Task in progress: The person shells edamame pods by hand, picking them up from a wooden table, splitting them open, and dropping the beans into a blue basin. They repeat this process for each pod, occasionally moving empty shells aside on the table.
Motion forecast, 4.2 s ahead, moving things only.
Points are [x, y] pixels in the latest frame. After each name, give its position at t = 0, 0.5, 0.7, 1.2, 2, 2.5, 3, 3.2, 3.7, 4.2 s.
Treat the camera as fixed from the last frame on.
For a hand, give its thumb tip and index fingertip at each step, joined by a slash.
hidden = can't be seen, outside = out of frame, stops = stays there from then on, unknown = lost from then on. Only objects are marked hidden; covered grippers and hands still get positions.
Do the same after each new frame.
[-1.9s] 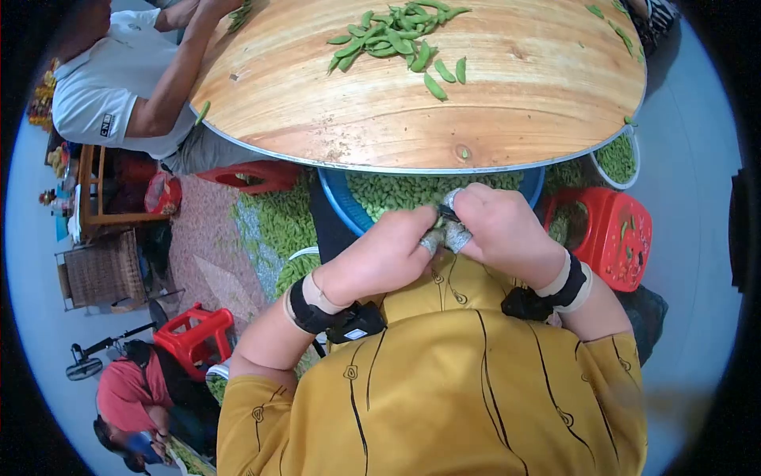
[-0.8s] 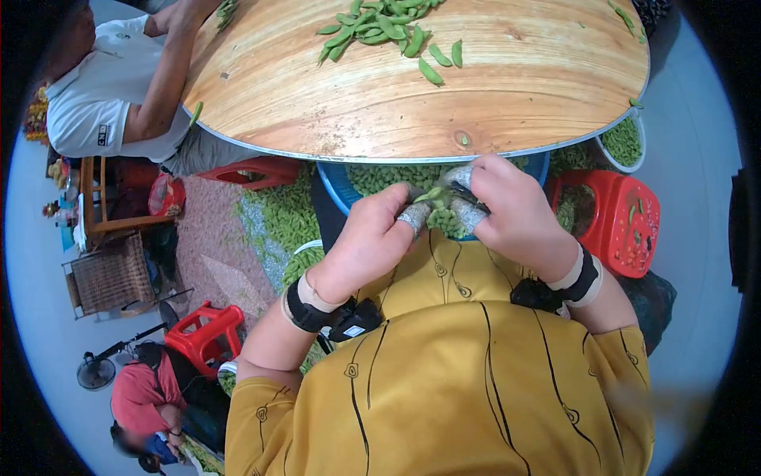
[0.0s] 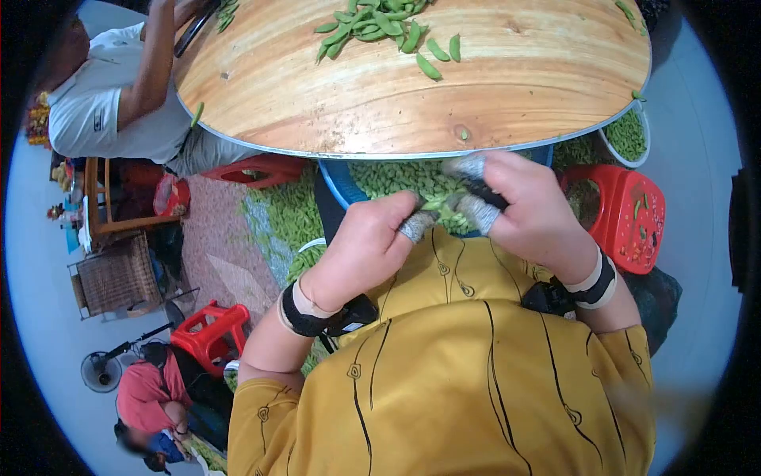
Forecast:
green edamame pod: [454, 48] [454, 48] [454, 48] [454, 48] [466, 51] [448, 187] [444, 148] [448, 153] stops
small black shelling tool: [482, 190] [468, 213] [464, 209] [476, 188] [488, 43] [491, 147] [480, 164] [481, 162] [491, 157] [485, 161]
left hand: [417, 222]/[417, 216] [414, 211]/[430, 237] [418, 201]/[420, 226] [409, 198]/[413, 219] [365, 214]/[367, 202] [430, 181]/[451, 205] [437, 176]/[448, 175] [440, 184]/[442, 180] [433, 181]/[450, 174] [431, 176]/[438, 171]
right hand: [473, 197]/[466, 173] [461, 222]/[460, 211] [459, 220]/[462, 206] [465, 203]/[470, 198] [486, 55]/[491, 45] [467, 176]/[452, 161] [486, 188]/[455, 163] [478, 179]/[446, 150] [490, 172]/[457, 137] [483, 176]/[448, 144]

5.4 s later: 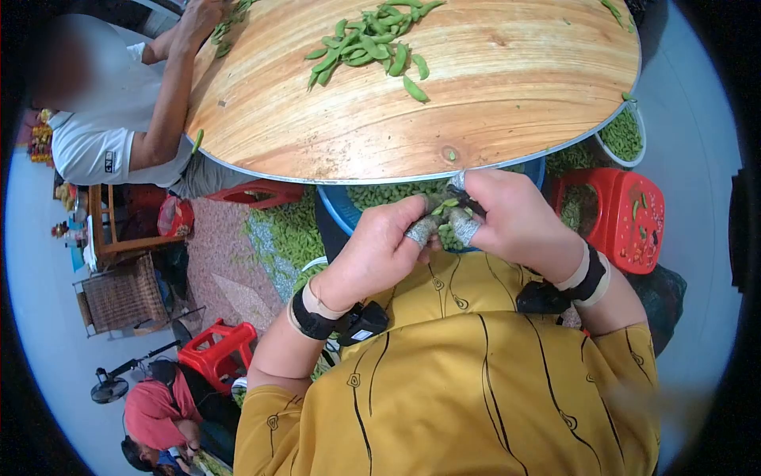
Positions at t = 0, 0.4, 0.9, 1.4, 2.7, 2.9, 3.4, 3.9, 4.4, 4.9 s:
green edamame pod: [445, 207] [426, 212] [433, 216] hidden hidden hidden hidden hidden hidden hidden
green edamame pod: [415, 89] [415, 89] [415, 89] [415, 89] [428, 177] [428, 202] [427, 173] [431, 177] [440, 197] hidden
small black shelling tool: [467, 202] [457, 203] [467, 201] [472, 200] [459, 164] [470, 170] [459, 180] [459, 180] [474, 200] [450, 127]
left hand: [421, 225]/[437, 228] [403, 217]/[402, 221] [427, 239]/[430, 242] [367, 236]/[366, 238] [410, 189]/[426, 196] [411, 197]/[428, 207] [418, 195]/[426, 189] [415, 199]/[423, 191] [414, 189]/[430, 191] [342, 223]/[336, 214]
right hand: [463, 223]/[463, 199] [457, 224]/[465, 203] [449, 222]/[442, 214] [466, 210]/[468, 197] [443, 184]/[433, 171] [446, 195]/[439, 186] [462, 203]/[429, 175] [459, 199]/[426, 173] [454, 216]/[434, 185] [439, 142]/[444, 131]

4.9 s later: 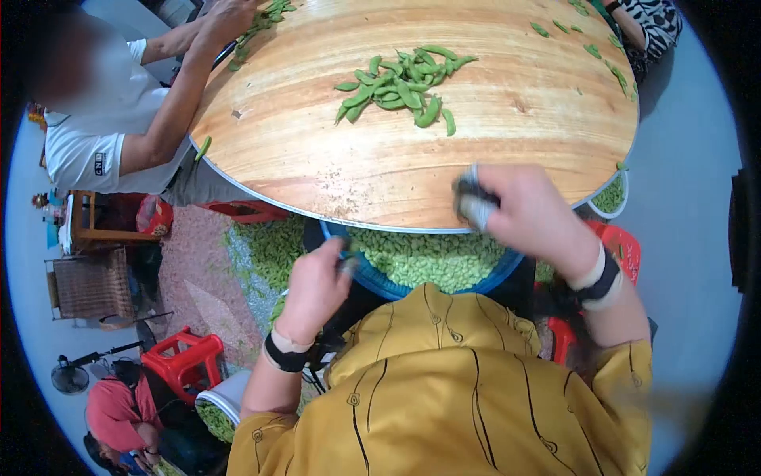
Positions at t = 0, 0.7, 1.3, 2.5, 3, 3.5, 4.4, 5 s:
green edamame pod: [430, 113] [441, 210] [469, 210] [451, 245] [415, 251] hidden hidden hidden
green edamame pod: [449, 121] [449, 121] [449, 121] [449, 121] [449, 121] [449, 121] [449, 121] [434, 113]
small black shelling tool: [478, 192] [491, 209] [502, 226] [482, 251] [488, 254] [480, 297] [470, 272] [444, 101]
left hand: [350, 261]/[345, 252] [437, 213]/[456, 227] [466, 241]/[479, 238] [444, 263]/[452, 264] [403, 266]/[401, 276] [454, 338]/[453, 342] [377, 191]/[377, 170] [366, 248]/[369, 236]
right hand: [467, 205]/[471, 193] [457, 263]/[445, 249] [507, 248]/[479, 207] [479, 266]/[459, 250] [475, 265]/[486, 255] [457, 322]/[464, 319] [454, 279]/[468, 268] [441, 113]/[457, 104]

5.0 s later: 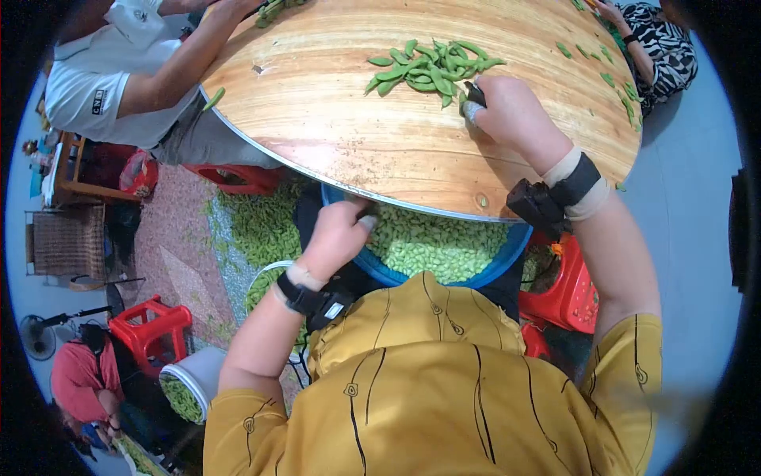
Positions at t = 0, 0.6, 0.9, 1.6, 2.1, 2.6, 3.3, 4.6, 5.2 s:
green edamame pod: [463, 104] [454, 165] [466, 160] [488, 151] [488, 151] [488, 151] [488, 151] [473, 229] [462, 223]
green edamame pod: [461, 95] [455, 163] [460, 178] [470, 209] [474, 228] [469, 241] [400, 214] hidden hidden
small black shelling tool: [476, 94] [487, 160] [496, 193] [523, 222] [509, 243] [501, 246] [490, 206] [502, 223] [497, 242]
left hand: [372, 226]/[375, 215] [423, 195]/[431, 170] [468, 197]/[482, 198] [464, 229]/[474, 236] [455, 253]/[470, 247] [457, 233]/[470, 258] [391, 226]/[400, 234] [461, 239]/[478, 246] [450, 237]/[459, 230]
right hand: [472, 104]/[486, 100] [464, 180]/[472, 169] [491, 203]/[497, 191] [524, 238]/[505, 207] [509, 260]/[481, 226] [484, 251]/[468, 226] [480, 217]/[481, 206] [478, 239]/[464, 229] [490, 255]/[472, 225]

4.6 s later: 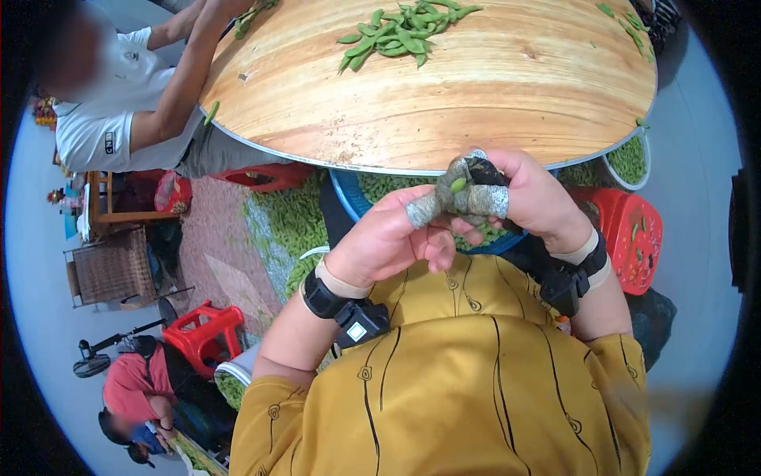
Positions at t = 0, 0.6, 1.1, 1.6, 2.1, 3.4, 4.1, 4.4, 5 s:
green edamame pod: [458, 186] [448, 181] [455, 186] [461, 203] [400, 204] hidden hidden hidden hidden
green edamame pod: hidden hidden hidden hidden hidden [461, 136] [464, 156] [468, 174] [457, 182]
small black shelling tool: [487, 174] [490, 197] [486, 192] [492, 198] [471, 176] [513, 133] [496, 158] [496, 167] [494, 181]
left hand: [441, 198]/[468, 204] [438, 198]/[449, 190] [444, 207]/[453, 193] [436, 202]/[455, 204] [398, 219]/[401, 218] [442, 162]/[460, 173] [439, 184]/[441, 170] [454, 210]/[464, 208] [444, 202]/[460, 206]
right hand: [460, 195]/[447, 187] [482, 212]/[459, 182] [482, 210]/[454, 186] [470, 216]/[460, 196] [471, 184]/[472, 172] [487, 152]/[470, 127] [493, 175]/[464, 147] [493, 187]/[464, 170] [482, 204]/[461, 189]

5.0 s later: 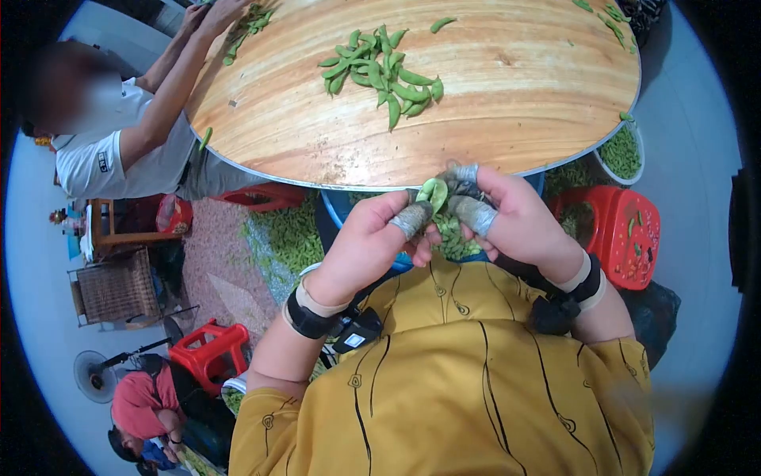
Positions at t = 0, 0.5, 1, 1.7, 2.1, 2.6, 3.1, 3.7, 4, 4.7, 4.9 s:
green edamame pod: [433, 195] [439, 239] [408, 219] [414, 243] hidden hidden hidden hidden hidden hidden hidden
green edamame pod: [442, 24] [442, 24] [442, 24] [442, 24] [442, 24] [444, 41] [447, 154] [460, 210] [422, 164] [425, 172] [443, 203]
small black shelling tool: [470, 192] [458, 213] [440, 215] [442, 225] [431, 193] [438, 32] [477, 144] [488, 188] [464, 178] [452, 172] [453, 172]
left hand: [422, 215]/[438, 218] [419, 252]/[434, 252] [388, 231]/[389, 238] [406, 261]/[411, 265] [351, 253]/[345, 244] [346, 252]/[331, 243] [422, 180]/[455, 180] [430, 222]/[463, 227] [414, 188]/[429, 184] [410, 191]/[408, 175] [430, 222]/[448, 215]
right hand: [459, 215]/[439, 201] [449, 232]/[453, 203] [444, 229]/[451, 214] [430, 254]/[429, 226] [433, 209]/[432, 190] [452, 42]/[450, 34] [450, 171]/[433, 153] [465, 220]/[440, 201] [464, 201]/[436, 155] [450, 187]/[417, 157] [445, 195]/[410, 177]

